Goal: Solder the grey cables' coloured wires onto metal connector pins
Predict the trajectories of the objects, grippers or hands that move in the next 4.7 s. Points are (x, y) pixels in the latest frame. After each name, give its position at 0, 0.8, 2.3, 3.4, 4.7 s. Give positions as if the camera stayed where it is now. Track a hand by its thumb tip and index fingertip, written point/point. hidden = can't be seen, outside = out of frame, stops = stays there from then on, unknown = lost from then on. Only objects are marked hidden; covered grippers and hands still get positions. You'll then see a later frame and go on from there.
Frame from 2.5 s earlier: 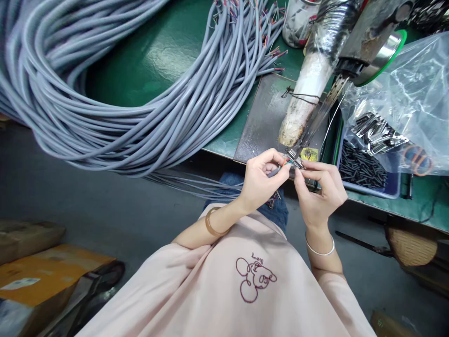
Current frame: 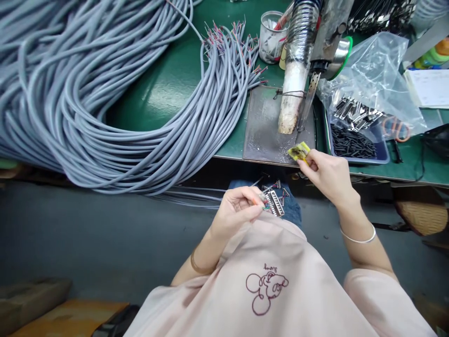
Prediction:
grey cable with metal connector: (270, 202) (294, 153) (291, 149) (293, 154) (291, 148)
small yellow tool: (300, 153) (307, 144) stops
left hand: (263, 209)/(260, 208) (298, 155)/(290, 160) (291, 153)/(291, 158) (296, 160)/(289, 163) (293, 154)/(286, 156)

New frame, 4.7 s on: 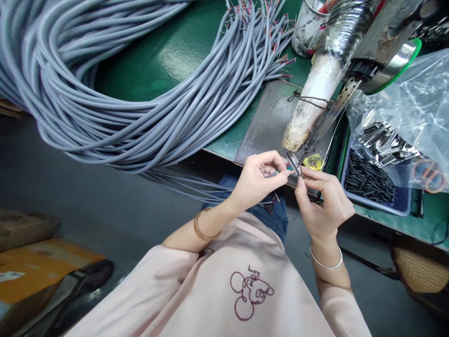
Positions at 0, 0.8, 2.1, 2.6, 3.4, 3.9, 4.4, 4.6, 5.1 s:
grey cable with metal connector: (292, 167) (291, 164) (299, 190) (300, 196) (290, 197) (292, 195) (295, 197) (296, 199) (294, 202)
small black sleeve: hidden hidden hidden hidden hidden (380, 168) (312, 192) (311, 189) (292, 190)
left hand: (292, 176)/(283, 176) (291, 169)/(285, 174) (289, 188)/(285, 189) (291, 200)/(291, 199) (286, 191)/(283, 189) (290, 188)/(288, 188) (292, 191)/(291, 193) (292, 193)/(291, 196) (290, 197)/(291, 188)
right hand: (298, 180)/(300, 186) (298, 174)/(299, 177) (305, 199)/(311, 207) (313, 197)/(315, 192) (355, 175)/(365, 174) (379, 172)/(387, 167) (321, 188)/(321, 192) (318, 184)/(317, 190) (297, 192)/(302, 201)

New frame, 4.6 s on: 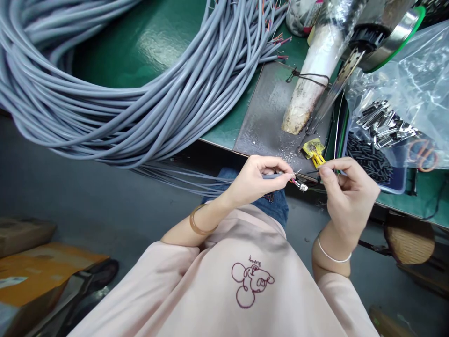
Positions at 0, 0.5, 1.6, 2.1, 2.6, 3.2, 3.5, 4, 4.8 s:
grey cable with metal connector: (297, 183) (296, 186) (297, 167) (292, 160) (292, 154) (293, 151) (295, 150) (295, 147) (294, 146)
small black sleeve: (313, 172) (294, 175) hidden hidden hidden hidden hidden hidden hidden
left hand: (294, 177)/(293, 181) (292, 181)/(292, 172) (295, 170)/(288, 173) (291, 164)/(284, 165) (290, 159)/(284, 162) (291, 156)/(285, 160) (292, 154)/(287, 159) (295, 151)/(288, 157) (294, 150)/(287, 155)
right hand: (319, 166)/(318, 173) (299, 176)/(304, 184) (319, 176)/(335, 153) (356, 194)/(351, 184) (316, 175)/(318, 172) (302, 177)/(312, 175) (301, 165)/(305, 166) (301, 160)/(301, 158) (297, 158)/(301, 159)

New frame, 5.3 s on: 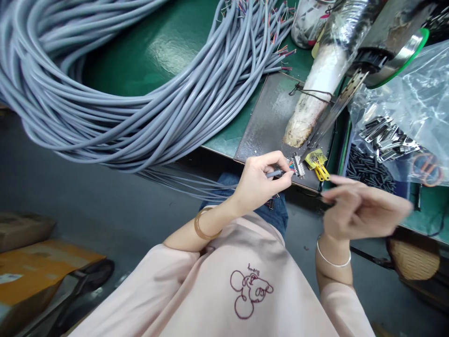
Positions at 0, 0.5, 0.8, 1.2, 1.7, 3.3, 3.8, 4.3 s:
grey cable with metal connector: (295, 168) (293, 166) (295, 162) (296, 158) (294, 161) (261, 184) (290, 189) (289, 177)
left hand: (291, 173)/(287, 176) (290, 172)/(284, 175) (292, 167)/(287, 171) (294, 164)/(288, 168) (291, 169)/(287, 171) (264, 187)/(265, 184) (282, 195)/(282, 192) (285, 182)/(287, 174)

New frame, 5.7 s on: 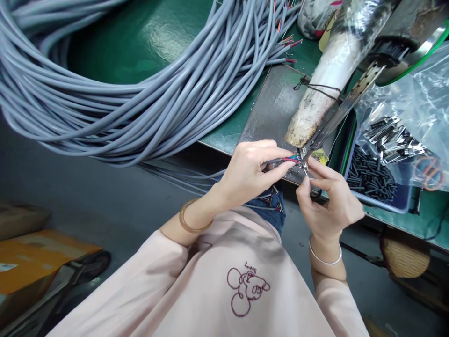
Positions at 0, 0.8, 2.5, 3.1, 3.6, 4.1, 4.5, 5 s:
grey cable with metal connector: (296, 162) (292, 168) (259, 202) (259, 202) hidden hidden hidden hidden
grey cable with bare coloured wires: hidden hidden (219, 77) (111, 54) (342, 212) (280, 190) (289, 184) (290, 183)
thin metal pin: (306, 172) (302, 174) hidden (390, 188) (411, 199) hidden hidden hidden
left hand: (292, 163)/(296, 158) (288, 172)/(295, 166) (239, 117)/(238, 101) (128, 86)/(168, 85) (336, 226)/(345, 223) (278, 198)/(285, 191) (295, 188)/(287, 187) (293, 187)/(288, 185)

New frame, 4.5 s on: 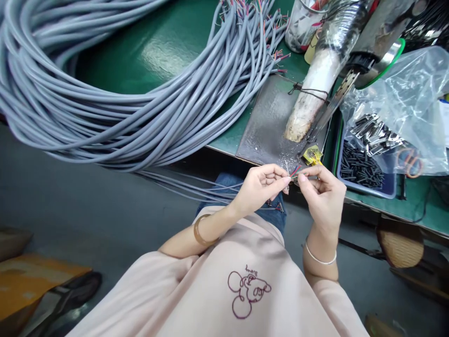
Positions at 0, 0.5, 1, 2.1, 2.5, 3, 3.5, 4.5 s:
grey cable with bare coloured wires: (290, 178) (291, 177) (290, 178) (288, 183) (287, 181) (285, 180) (284, 177) (298, 231)
left hand: (296, 179)/(288, 180) (295, 179)/(289, 179) (293, 182)/(293, 175) (294, 186)/(293, 185) (290, 183)/(289, 186) (286, 181)/(285, 185) (287, 179)/(283, 178) (305, 235)/(309, 249)
right hand: (299, 176)/(298, 180) (302, 175)/(300, 171) (300, 177)/(299, 180) (301, 179)/(300, 173) (307, 183)/(302, 171) (302, 184)/(297, 175) (300, 180)/(298, 173) (394, 205)/(409, 192)

